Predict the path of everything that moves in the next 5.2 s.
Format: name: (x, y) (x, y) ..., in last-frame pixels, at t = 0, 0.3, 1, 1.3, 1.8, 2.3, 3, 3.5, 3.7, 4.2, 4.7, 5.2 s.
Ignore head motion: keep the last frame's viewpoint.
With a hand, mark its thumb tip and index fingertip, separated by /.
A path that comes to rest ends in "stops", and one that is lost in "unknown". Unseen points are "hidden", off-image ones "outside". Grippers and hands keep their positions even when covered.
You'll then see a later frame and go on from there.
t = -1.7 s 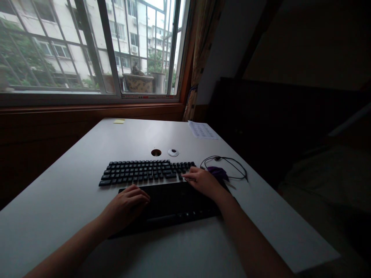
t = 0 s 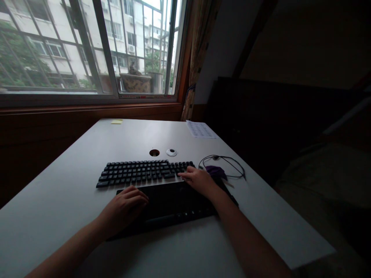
wire keycap puller: hidden hidden hidden hidden hidden hidden hidden (225, 177) (232, 188) (229, 193) (232, 192) (204, 185)
right hand: (185, 179)/(179, 175) (186, 179)/(178, 175) (176, 181)/(172, 175) (175, 181)/(171, 176) (179, 178)/(175, 173) (184, 179)/(179, 175) (190, 168)/(187, 166) (227, 167)/(220, 175) (231, 183)/(228, 190) (221, 192)/(221, 198) (224, 189)/(224, 199) (196, 183)/(197, 190)

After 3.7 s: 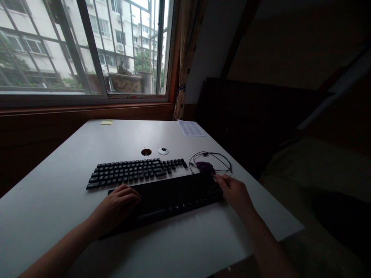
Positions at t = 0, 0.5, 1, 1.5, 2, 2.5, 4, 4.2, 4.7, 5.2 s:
wire keycap puller: (219, 180) (217, 186) (219, 184) (194, 179) (160, 185) (159, 188) (167, 189) (160, 193) (158, 206) (176, 176)
black keycap: hidden hidden hidden hidden hidden hidden hidden hidden (142, 198) (169, 174)
left hand: (137, 202)/(141, 203) (137, 204)/(142, 203) (138, 203)/(142, 203) (137, 202)/(142, 201) (138, 203)/(140, 191) (141, 203)/(141, 199) (133, 199)/(137, 193) (136, 200)/(137, 194) (139, 203)/(139, 199) (134, 199)/(137, 196)
right hand: (217, 176)/(216, 183) (209, 185)/(210, 191) (212, 182)/(213, 192) (186, 177)/(187, 184) (150, 184)/(151, 187) (149, 189)/(153, 191) (159, 185)/(157, 192) (154, 189)/(152, 191) (146, 204)/(143, 195) (171, 178)/(169, 175)

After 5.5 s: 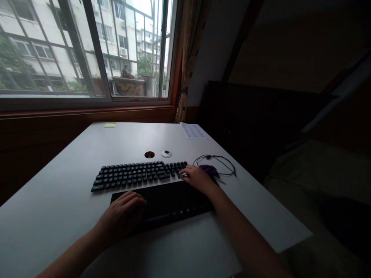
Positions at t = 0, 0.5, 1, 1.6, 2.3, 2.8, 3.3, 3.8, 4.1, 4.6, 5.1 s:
wire keycap puller: (185, 176) (185, 176) (188, 179) (185, 180) (204, 182) (222, 183) (226, 188) (228, 187) (230, 187) (219, 186) (174, 192)
left hand: (143, 206)/(147, 208) (146, 214)/(151, 217) (147, 214)/(150, 218) (147, 214)/(150, 218) (147, 214)/(150, 218) (146, 214)/(149, 218) (145, 214)/(149, 217) (146, 214)/(149, 217) (146, 213)/(149, 217) (146, 213)/(151, 213) (144, 211)/(149, 200)
right hand: (183, 178)/(180, 176) (182, 178)/(180, 175) (185, 179)/(180, 176) (182, 178)/(178, 174) (194, 166)/(190, 166) (221, 173)/(218, 184) (217, 186)/(218, 192) (218, 185)/(220, 195) (220, 184)/(221, 193) (209, 181)/(208, 187) (167, 191)/(164, 195)

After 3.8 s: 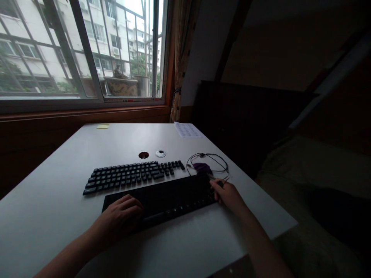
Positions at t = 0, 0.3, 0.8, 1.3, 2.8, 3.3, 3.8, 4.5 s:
wire keycap puller: (220, 184) (222, 184) (211, 183) (167, 191) (166, 207) (161, 219) (161, 221) (184, 178)
black keycap: hidden hidden hidden hidden hidden (146, 210) (145, 211) (174, 176)
left hand: (140, 214)/(143, 217) (139, 214)/(143, 217) (139, 213)/(145, 213) (138, 211)/(143, 200) (136, 211)/(143, 204) (140, 215)/(146, 209) (141, 213)/(142, 211) (144, 215)/(147, 214)
right hand: (211, 182)/(213, 192) (213, 181)/(214, 189) (202, 179)/(201, 184) (159, 190)/(157, 194) (159, 203)/(153, 203) (149, 217)/(148, 207) (150, 217)/(148, 208) (176, 179)/(174, 176)

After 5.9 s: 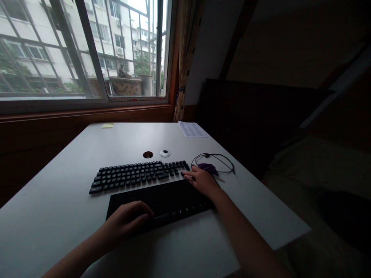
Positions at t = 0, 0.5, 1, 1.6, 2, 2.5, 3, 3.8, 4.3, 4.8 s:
right hand: (187, 177)/(183, 174) (185, 176)/(182, 172) (182, 177)/(178, 172) (181, 177)/(178, 173) (183, 175)/(180, 170) (181, 177)/(178, 172) (179, 179)/(177, 173) (183, 175)/(179, 172) stops

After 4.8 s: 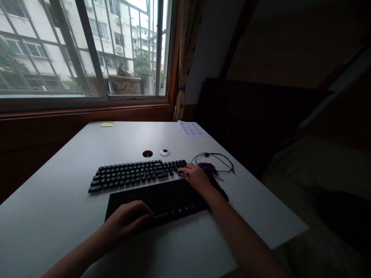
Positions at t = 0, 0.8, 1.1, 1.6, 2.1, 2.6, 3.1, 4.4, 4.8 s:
wire keycap puller: (185, 175) (182, 175) (182, 175) (183, 177) (191, 175) (188, 176) (186, 179) (228, 175) (225, 187)
right hand: (183, 175)/(179, 171) (181, 174)/(178, 172) (182, 174)/(177, 171) (182, 175)/(177, 173) (190, 174)/(183, 171) (188, 175)/(181, 171) (183, 176)/(180, 172) (224, 171)/(223, 181) (218, 185)/(219, 191)

